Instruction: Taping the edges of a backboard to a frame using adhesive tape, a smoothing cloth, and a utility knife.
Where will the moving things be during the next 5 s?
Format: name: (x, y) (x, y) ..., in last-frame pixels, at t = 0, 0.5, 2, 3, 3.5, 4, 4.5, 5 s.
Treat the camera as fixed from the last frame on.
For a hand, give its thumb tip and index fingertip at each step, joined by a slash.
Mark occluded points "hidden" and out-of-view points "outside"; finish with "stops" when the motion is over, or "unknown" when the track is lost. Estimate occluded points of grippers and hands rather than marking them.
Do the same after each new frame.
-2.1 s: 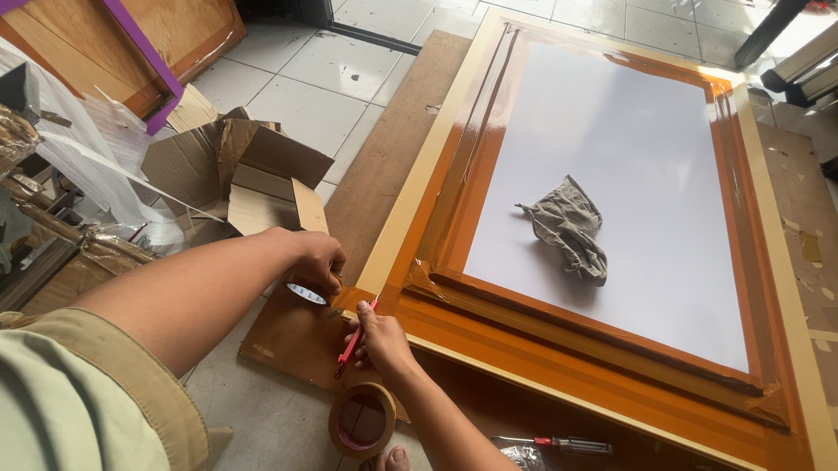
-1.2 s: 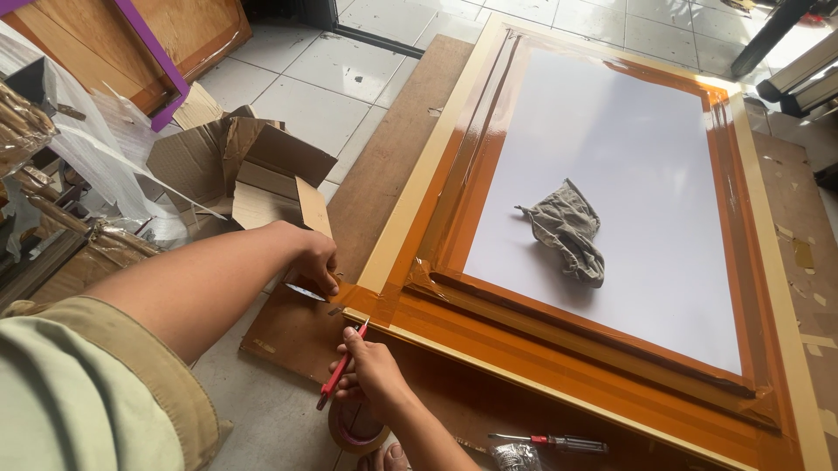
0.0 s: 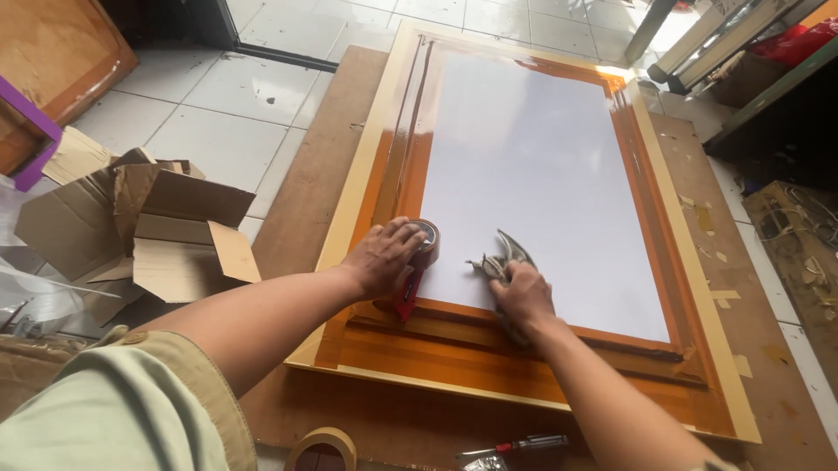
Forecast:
brown packing tape roll: (422, 242) (412, 243) (412, 243) (421, 239) (378, 251) (431, 291) (452, 302) (456, 295)
red utility knife: (410, 293) (410, 293) (410, 293) (410, 293) (412, 271) (427, 363) stops
grey-green smoothing cloth: (511, 272) (396, 359) (681, 384) (498, 393) (440, 408) stops
left hand: (409, 268)/(421, 241) (326, 331)/(339, 293) (403, 381)/(477, 374) (413, 260)/(417, 239) (368, 273)/(369, 279) (417, 315)/(419, 314) (441, 318)/(438, 321) (459, 318)/(458, 299)
right hand: (493, 282)/(503, 278) (375, 404)/(372, 355) (658, 368)/(691, 358) (448, 392)/(463, 356) (396, 307)/(401, 299) (480, 315)/(481, 296) (502, 304)/(509, 295) (550, 287)/(550, 287)

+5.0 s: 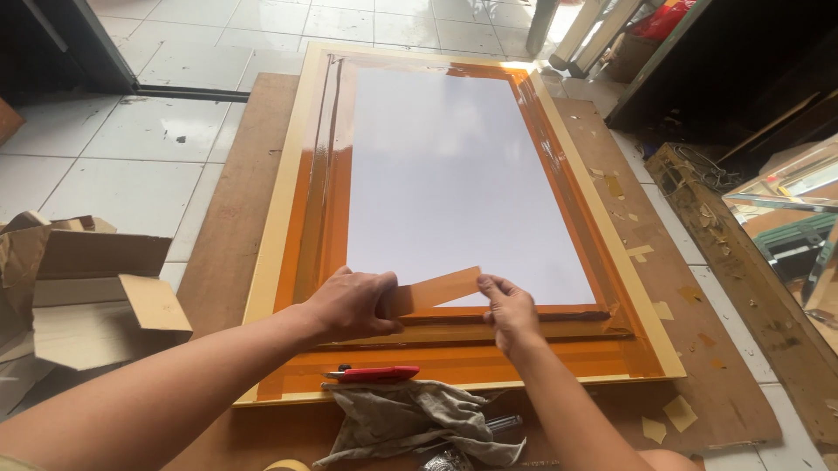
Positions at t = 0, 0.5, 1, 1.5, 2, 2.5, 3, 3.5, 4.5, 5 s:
brown packing tape roll: (389, 302) (402, 299) (409, 296) (411, 297) (409, 292) (409, 292) (408, 296) (407, 296) (408, 296) (367, 295)
left hand: (393, 324)/(391, 305) (403, 316)/(410, 284) (418, 310)/(415, 287) (418, 307)/(412, 290) (416, 305)/(415, 280) (415, 304)/(415, 279) (415, 307)/(414, 283) (415, 305)/(409, 286) (416, 301)/(412, 285) (354, 297)/(369, 274)
right hand: (478, 277)/(480, 277) (610, 291)/(613, 299) (611, 295)/(612, 307) (609, 294)/(612, 307) (612, 289)/(610, 304) (615, 289)/(611, 305) (608, 291)/(609, 307) (610, 294)/(629, 299) (606, 287)/(600, 286) (575, 314)/(591, 289)

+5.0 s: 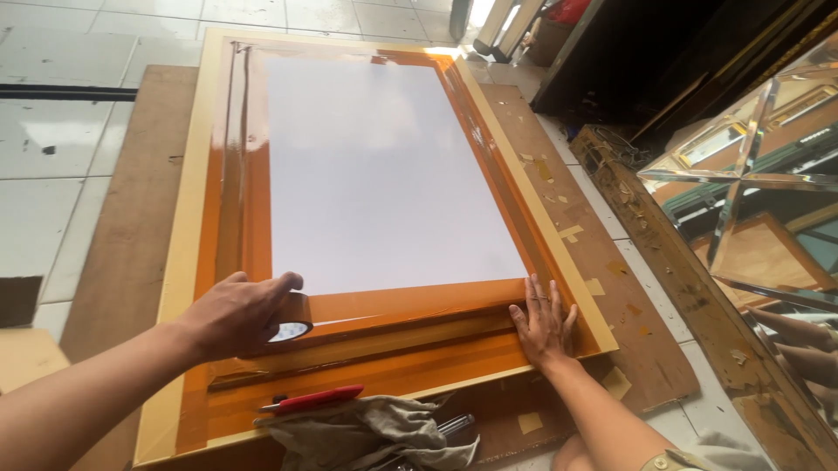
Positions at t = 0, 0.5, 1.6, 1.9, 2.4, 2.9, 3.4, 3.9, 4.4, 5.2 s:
brown packing tape roll: (289, 317) (163, 340) (186, 336) (180, 341) (178, 341) (178, 337) (172, 335) (167, 327) (182, 327) (200, 321)
red utility knife: (316, 399) (316, 399) (316, 399) (316, 399) (316, 399) (316, 399) (316, 399) (349, 383) (383, 367) (254, 369)
left hand: (275, 320)/(291, 293) (178, 352)/(161, 333) (200, 349)/(213, 320) (190, 352)/(210, 319) (189, 350)/(205, 316) (186, 350)/(190, 325) (186, 348)/(190, 322) (188, 348)/(182, 312) (220, 339)/(201, 312) (225, 343)/(221, 303)
right hand: (511, 305)/(525, 278) (489, 313)/(509, 279) (235, 389)/(246, 334) (368, 344)/(380, 306) (455, 302)/(479, 279) (466, 288)/(503, 281) (225, 398)/(256, 331) (311, 368)/(327, 348) (371, 343)/(358, 348) (235, 361)/(250, 342)

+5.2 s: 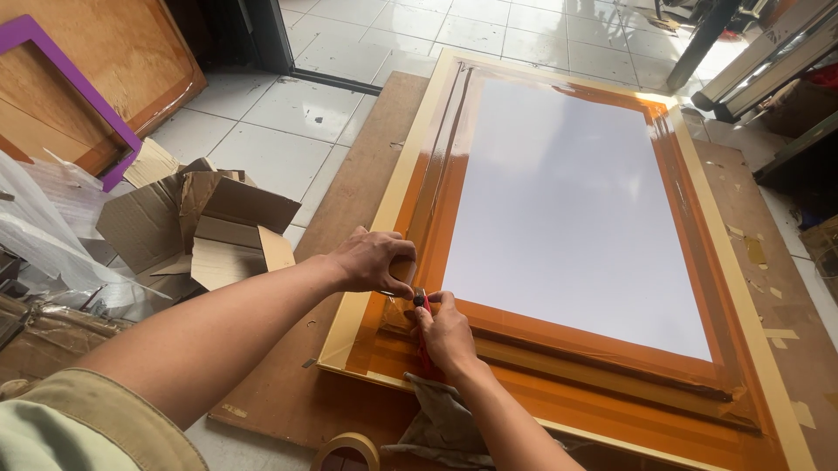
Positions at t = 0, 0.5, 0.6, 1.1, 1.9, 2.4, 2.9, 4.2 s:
brown packing tape roll: (398, 272) (397, 273) (393, 273) (383, 269) (373, 261) (392, 276) (430, 326) (488, 291)
red utility knife: (423, 327) (422, 328) (421, 334) (433, 340) (481, 284) stops
grey-green smoothing cloth: (443, 424) (443, 424) (443, 424) (443, 424) (443, 424) (443, 424) (443, 424) (495, 462)
cream masking tape roll: (346, 457) (346, 457) (346, 457) (346, 457) (346, 457) (346, 457) (346, 457) (406, 361)
left hand: (411, 296)/(415, 264) (407, 298)/(412, 265) (406, 298)/(411, 264) (397, 295)/(393, 264) (390, 272)/(385, 247) (411, 290)/(396, 262) (426, 354)/(426, 326) (404, 340)/(390, 335)
right hand: (412, 314)/(424, 305) (411, 316)/(421, 306) (410, 323)/(420, 313) (427, 319)/(431, 314) (415, 314)/(410, 294) (410, 400)/(413, 347) (466, 357)/(460, 328) (432, 437)/(428, 446)

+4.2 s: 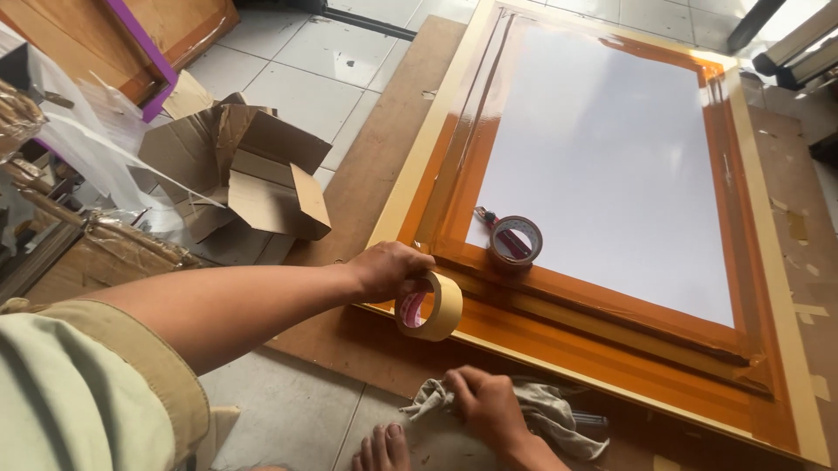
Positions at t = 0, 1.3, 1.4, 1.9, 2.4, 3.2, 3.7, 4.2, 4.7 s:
grey-green smoothing cloth: (504, 408) (478, 415) stops
cream masking tape roll: (428, 306) (570, 338) (568, 349) (551, 360) (577, 363) (556, 363) (562, 333) (565, 355) (561, 356)
left hand: (428, 287)/(415, 280) (547, 345)/(604, 334) (552, 341)/(594, 350) (542, 380)/(564, 367) (571, 374)/(569, 368) (547, 370)/(538, 363) (565, 350)/(600, 339) (565, 358)/(586, 358) (559, 362)/(576, 359)
right hand: (448, 377)/(444, 385) (678, 358)/(702, 357) (715, 380)/(735, 379) (774, 425)/(793, 429) (797, 439)/(824, 445) (771, 427)/(770, 437) (835, 440)/(816, 449) (797, 441)/(793, 455) (790, 440)/(786, 456)

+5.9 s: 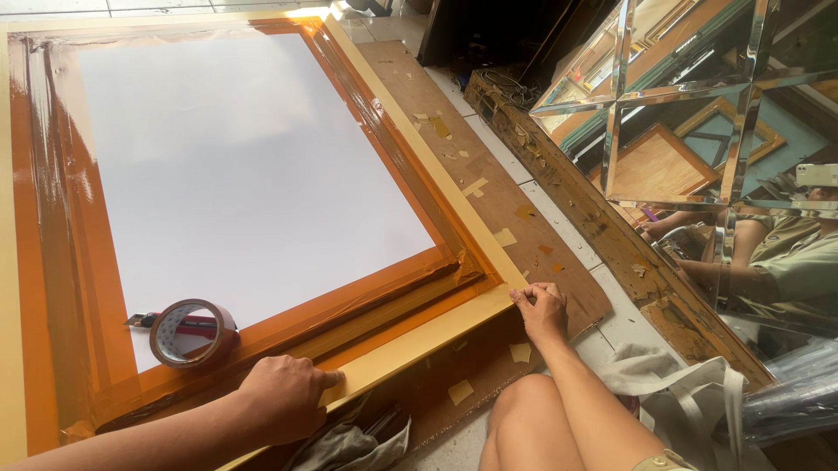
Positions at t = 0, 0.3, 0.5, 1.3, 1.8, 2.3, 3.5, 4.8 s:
cream masking tape roll: (319, 396) (320, 396) (322, 395) (301, 408) (283, 425) (295, 417) (306, 410) (270, 421)
left hand: (313, 404)/(339, 385) (313, 403)/(338, 385) (312, 404)/(337, 391) (325, 418)/(351, 365) (297, 438)/(332, 386) (288, 420)/(324, 388) (290, 422)/(309, 405) (274, 445)/(277, 369)
right hand: (513, 291)/(520, 301) (512, 290)/(520, 302) (513, 292)/(536, 284) (513, 278)/(526, 281) (474, 290)/(498, 266) (396, 408)/(392, 336) (488, 352)/(473, 310) (379, 398)/(336, 364)

